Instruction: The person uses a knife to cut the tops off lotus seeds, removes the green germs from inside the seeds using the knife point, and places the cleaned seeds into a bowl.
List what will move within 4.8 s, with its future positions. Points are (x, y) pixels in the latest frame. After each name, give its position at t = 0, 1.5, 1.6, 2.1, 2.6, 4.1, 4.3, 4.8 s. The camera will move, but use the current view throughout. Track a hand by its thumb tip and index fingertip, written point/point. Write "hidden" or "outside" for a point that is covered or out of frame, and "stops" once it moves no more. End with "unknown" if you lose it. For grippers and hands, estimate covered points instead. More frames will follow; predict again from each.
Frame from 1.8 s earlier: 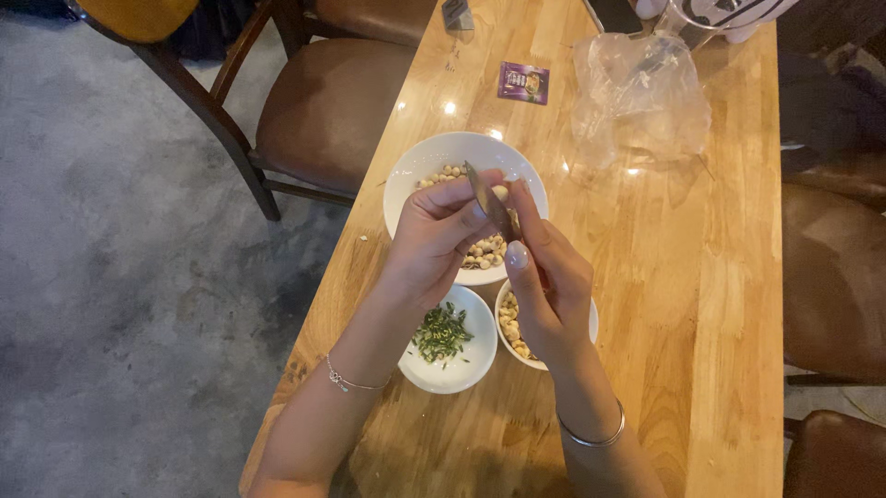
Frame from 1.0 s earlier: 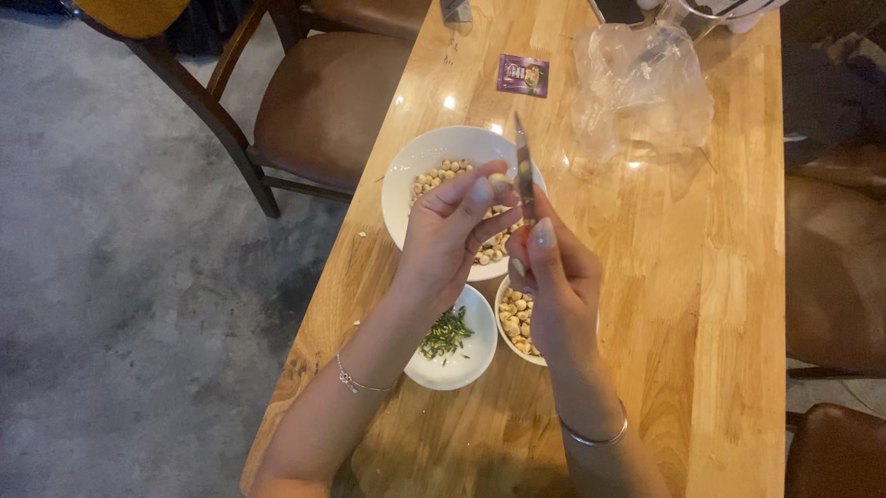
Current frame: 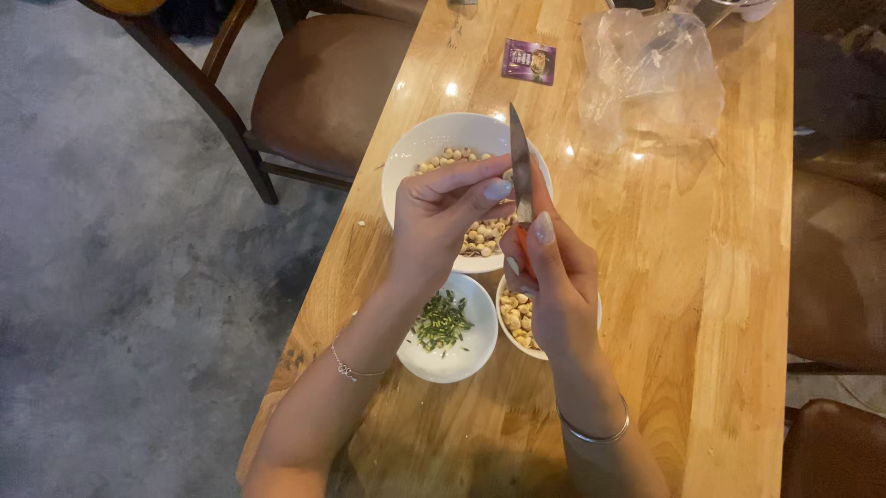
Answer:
paring knife with orange handle: (523, 198) (529, 234) (533, 225) (524, 234) (528, 223) (595, 231) (571, 275) (562, 226)
pale lotus seed: (508, 177) (521, 203) (513, 205) (508, 213) (511, 205) (474, 145) (442, 118) (478, 177)
left hand: (494, 186)/(505, 160) (499, 220)/(519, 195) (511, 221)/(517, 189) (505, 232)/(511, 195) (513, 225)/(508, 196) (463, 155)/(483, 128) (431, 136)/(445, 108) (461, 175)/(480, 155)
right hand: (544, 219)/(520, 170) (535, 265)/(531, 199) (549, 263)/(531, 195) (534, 273)/(521, 198) (549, 254)/(516, 195) (630, 239)/(593, 201) (585, 288)/(560, 268) (576, 237)/(561, 203)

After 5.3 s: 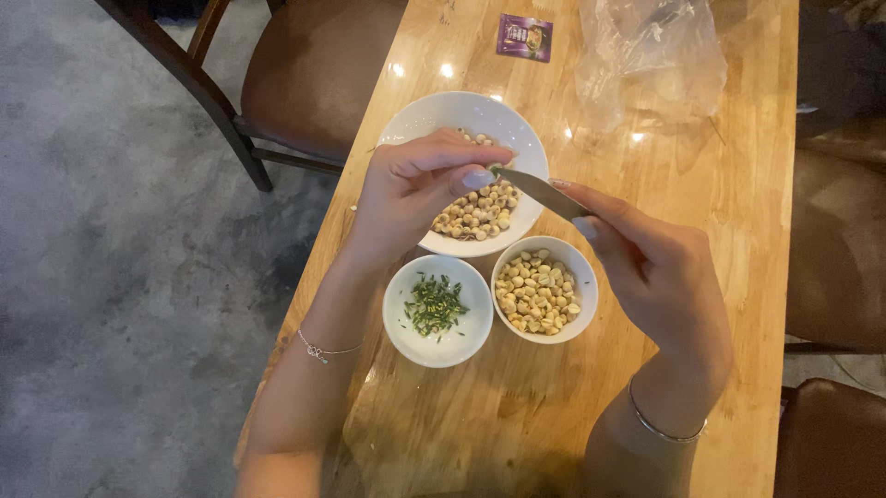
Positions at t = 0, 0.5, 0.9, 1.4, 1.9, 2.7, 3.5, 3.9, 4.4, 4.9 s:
paring knife with orange handle: (570, 210) (565, 224) (529, 252) (512, 262) (505, 273) (512, 248) (503, 274) (515, 259) (511, 264) (509, 279)
pale lotus seed: (494, 170) (496, 196) (464, 239) (450, 257) (446, 236) (446, 236) (478, 262) (477, 248) hidden hidden
left hand: (484, 178)/(500, 156) (480, 189)/(496, 178) (451, 242)/(469, 223) (441, 264)/(454, 248) (434, 243)/(450, 230) (432, 242)/(450, 224) (459, 258)/(483, 250) (463, 243)/(477, 242) stops
right hand: (583, 224)/(574, 187) (576, 246)/(557, 203) (549, 267)/(524, 236) (522, 274)/(497, 243) (517, 291)/(495, 259) (529, 260)/(510, 232) (510, 289)/(496, 259) (527, 274)/(518, 248) (526, 276)/(518, 254) (516, 292)/(510, 268)

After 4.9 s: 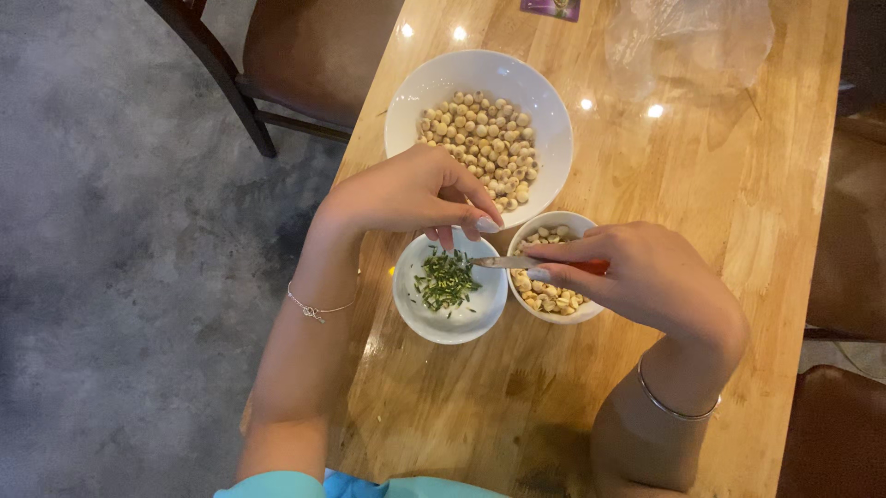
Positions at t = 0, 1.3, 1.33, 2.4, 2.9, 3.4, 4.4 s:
paring knife with orange handle: (530, 263) (596, 219) (596, 219) (563, 162) (553, 187) (552, 201) (570, 174)
pale lotus seed: hidden hidden hidden (543, 170) (537, 148) (539, 161) (552, 153)
left hand: (483, 219)/(497, 219) (466, 173)/(488, 158) (471, 173)/(486, 158) (527, 180)/(537, 169) (516, 158)/(546, 135) (511, 165)/(506, 137) (529, 160)/(487, 141)
right hand: (538, 276)/(531, 251) (607, 237)/(595, 199) (606, 237)/(594, 198) (592, 194)/(574, 144) (572, 198)/(565, 141) (563, 213)/(562, 157) (597, 194)/(561, 147)

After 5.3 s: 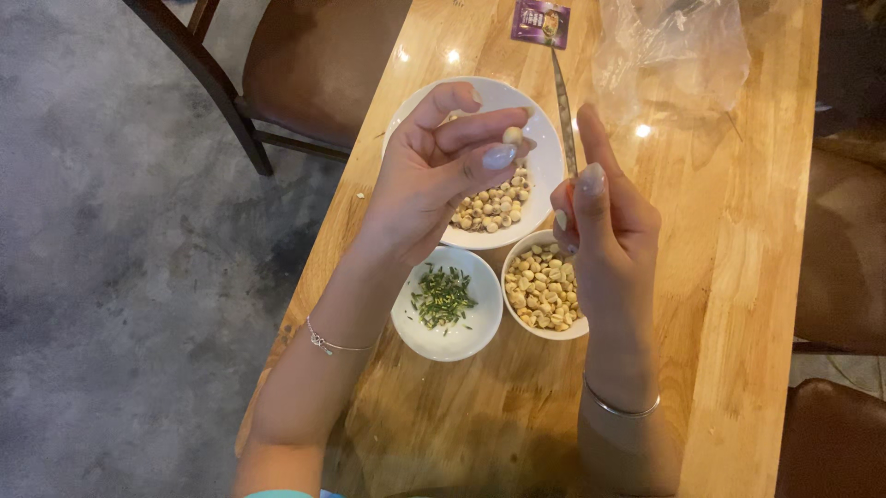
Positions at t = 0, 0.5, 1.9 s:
paring knife with orange handle: (572, 163) (540, 185) (535, 201)
pale lotus seed: (512, 137) (512, 152) (517, 171)
left hand: (502, 155)/(482, 114) (497, 164)/(499, 113) (501, 179)/(447, 176)
right hand: (597, 171)/(576, 126) (570, 200)/(529, 148) (566, 218)/(523, 164)

